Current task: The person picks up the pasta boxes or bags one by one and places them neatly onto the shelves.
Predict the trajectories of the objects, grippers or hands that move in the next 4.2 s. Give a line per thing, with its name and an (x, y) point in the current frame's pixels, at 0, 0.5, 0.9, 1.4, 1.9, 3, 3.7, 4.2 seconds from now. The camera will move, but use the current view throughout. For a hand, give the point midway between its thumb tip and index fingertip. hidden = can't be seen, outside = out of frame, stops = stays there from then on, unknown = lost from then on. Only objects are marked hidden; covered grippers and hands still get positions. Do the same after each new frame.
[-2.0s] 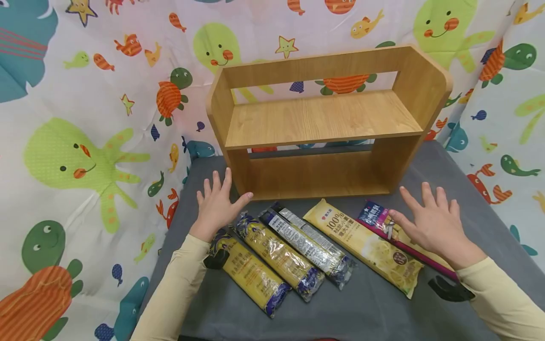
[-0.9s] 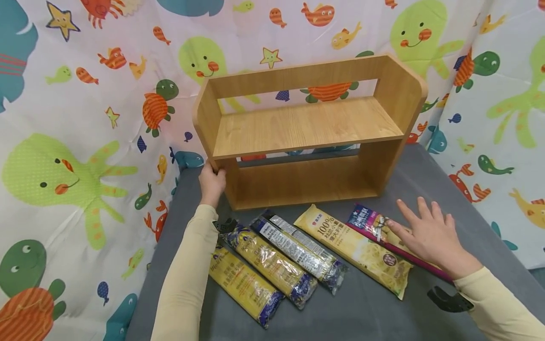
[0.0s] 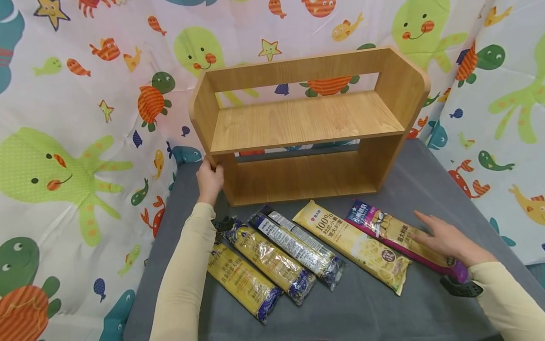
purple spaghetti bag: (404, 239) (404, 239) (403, 239) (402, 243) (400, 249) (299, 155) (246, 134) (227, 131)
right hand: (412, 224) (416, 236) (420, 244) (415, 240) (416, 250) (313, 159) (255, 133) (235, 131)

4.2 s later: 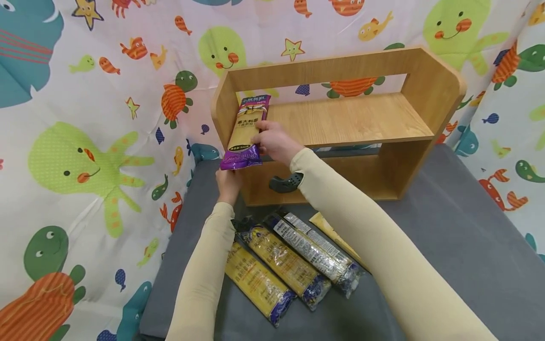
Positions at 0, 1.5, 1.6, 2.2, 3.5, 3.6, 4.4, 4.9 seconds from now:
pale yellow 100% pasta bag: (339, 242) (339, 242) (339, 242) (370, 252) (385, 270) (385, 269) (341, 162) (303, 135)
right hand: (255, 131) (420, 223) (416, 231) (383, 253) (395, 272) (394, 271) (349, 162) (310, 134)

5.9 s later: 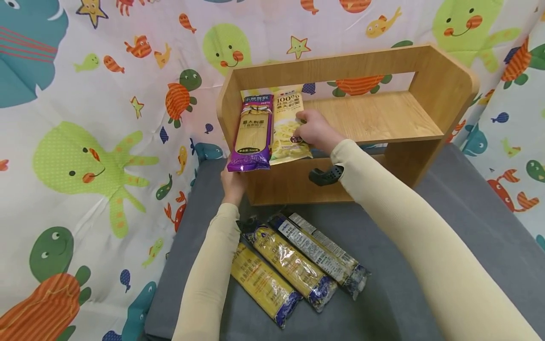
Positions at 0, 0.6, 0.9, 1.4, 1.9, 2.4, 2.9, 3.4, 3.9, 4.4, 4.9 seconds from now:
clear spaghetti bag with white label: (320, 252) (320, 252) (320, 252) (320, 252) (320, 252) (320, 252) (317, 252) (326, 258) (362, 279) (393, 282) (418, 250)
right hand: (297, 123) (302, 127) (315, 129) (377, 196) (362, 245) (330, 247) (325, 245) (333, 254) (369, 281) (398, 283) (426, 251)

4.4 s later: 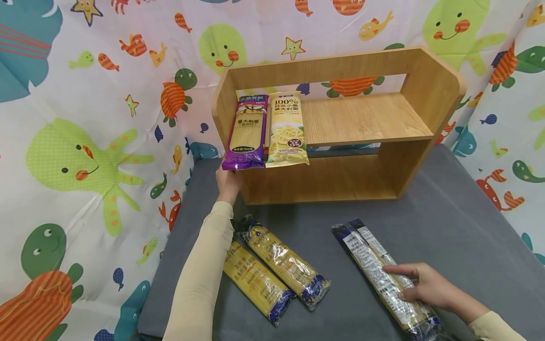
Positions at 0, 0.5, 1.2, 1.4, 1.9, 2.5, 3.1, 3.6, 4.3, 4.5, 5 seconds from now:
clear spaghetti bag with white label: (384, 278) (409, 247) (354, 136) (338, 130) (324, 123) stops
right hand: (389, 279) (416, 248) (355, 133) (339, 126) (326, 120) (327, 113) (365, 170) (330, 239) (285, 251) (283, 249) (282, 256)

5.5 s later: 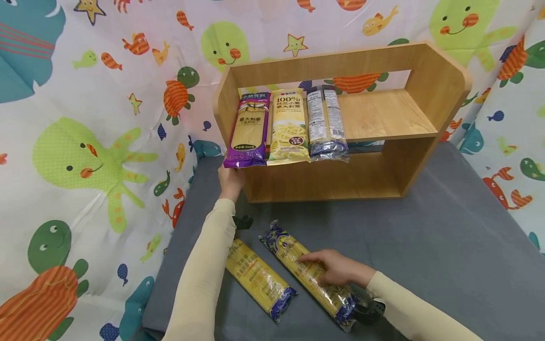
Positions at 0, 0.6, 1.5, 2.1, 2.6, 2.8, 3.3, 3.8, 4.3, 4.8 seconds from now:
yellow and blue spaghetti bag: (310, 274) (373, 281) (407, 166) (370, 122) (365, 119) stops
right hand: (309, 271) (369, 275) (406, 156) (368, 115) (362, 109) (362, 108) (392, 112) (389, 182) (324, 239) (267, 263)

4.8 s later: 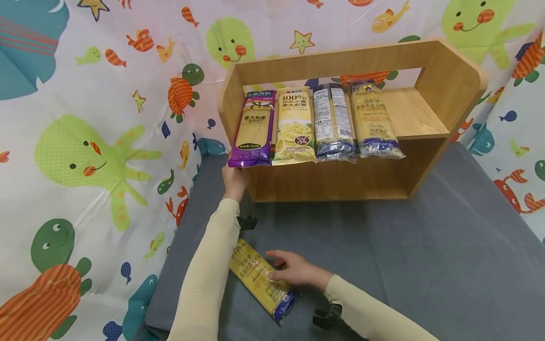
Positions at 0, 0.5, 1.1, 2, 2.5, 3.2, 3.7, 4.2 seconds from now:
yellow and blue spaghetti bag: (258, 276) (254, 276) (287, 286) (427, 292) (486, 228) (426, 132) (414, 114) (411, 110)
right hand: (271, 264) (265, 271) (297, 283) (433, 289) (498, 222) (434, 129) (423, 112) (420, 109)

